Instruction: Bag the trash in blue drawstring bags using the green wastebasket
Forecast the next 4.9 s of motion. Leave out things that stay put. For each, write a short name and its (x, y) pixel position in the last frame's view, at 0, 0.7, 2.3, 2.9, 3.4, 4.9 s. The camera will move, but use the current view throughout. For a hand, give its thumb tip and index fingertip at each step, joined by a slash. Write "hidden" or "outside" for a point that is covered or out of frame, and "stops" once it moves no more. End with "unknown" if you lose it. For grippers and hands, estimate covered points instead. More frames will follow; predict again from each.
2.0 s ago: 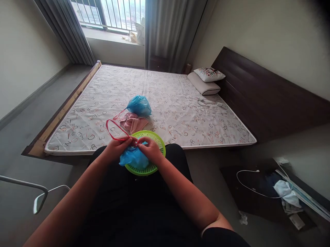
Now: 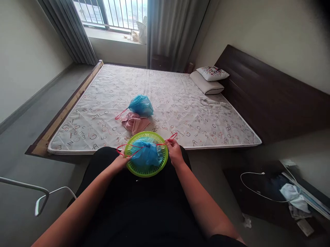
green plastic wastebasket: (146, 154) (157, 128) (151, 128) stops
blue drawstring trash bag: (145, 152) (150, 130) (97, 101) (93, 113) stops
left hand: (133, 156)/(129, 146) (141, 129)/(138, 122) (95, 87)/(96, 86) (116, 125)/(114, 121) (129, 150)/(128, 149) (134, 141)/(134, 138)
right hand: (166, 140)/(166, 140) (165, 145)/(167, 138) (166, 141)/(165, 142) (166, 141)/(166, 142) (167, 143)/(166, 143) (158, 151)/(157, 150)

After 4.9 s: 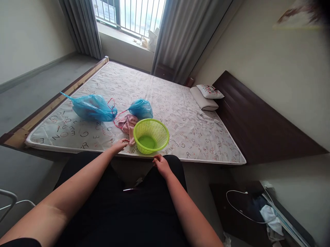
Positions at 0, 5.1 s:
left hand: (130, 145)/(130, 142) (136, 153)/(133, 138)
right hand: (154, 159)/(153, 158) (134, 123)/(133, 123)

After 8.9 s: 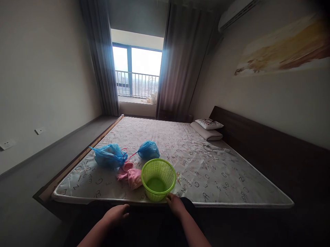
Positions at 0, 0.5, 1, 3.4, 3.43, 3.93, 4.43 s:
blue drawstring trash bag: (148, 150) (148, 150) (148, 150) (150, 148) (150, 148) (136, 167) (136, 169)

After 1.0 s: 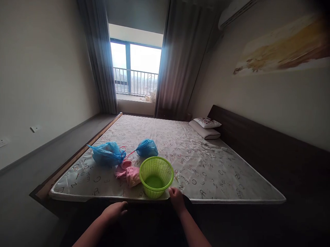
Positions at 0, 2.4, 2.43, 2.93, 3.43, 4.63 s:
blue drawstring trash bag: (147, 148) (151, 145) (151, 145) (135, 165) stops

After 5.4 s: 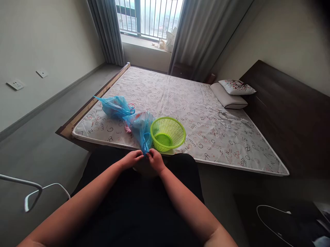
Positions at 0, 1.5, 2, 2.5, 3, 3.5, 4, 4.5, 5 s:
left hand: (145, 156)/(141, 159) (145, 152)/(140, 156) (144, 151)/(140, 156) (146, 153)/(141, 158) (145, 154)/(145, 154) (141, 148)/(141, 150) (142, 148)/(141, 147) (146, 154)/(145, 154) (147, 156)/(145, 157)

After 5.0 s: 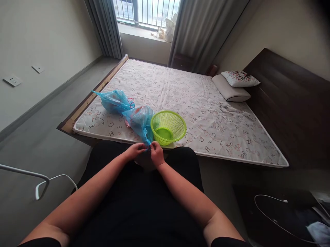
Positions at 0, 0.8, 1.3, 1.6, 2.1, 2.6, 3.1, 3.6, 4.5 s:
left hand: (148, 150)/(146, 150) (142, 143)/(142, 145) (144, 146)/(143, 147) (146, 146)/(145, 147) (147, 148)/(145, 149) (147, 149)/(145, 149) (138, 141)/(137, 143) (142, 145)/(143, 142) (132, 142)/(133, 138)
right hand: (151, 145)/(150, 146) (148, 145)/(149, 147) (150, 143)/(149, 147) (148, 144)/(150, 145) (152, 145)/(150, 146) (151, 144)/(152, 146) (157, 140)/(158, 142) (155, 140)/(156, 143) (142, 153)/(139, 155)

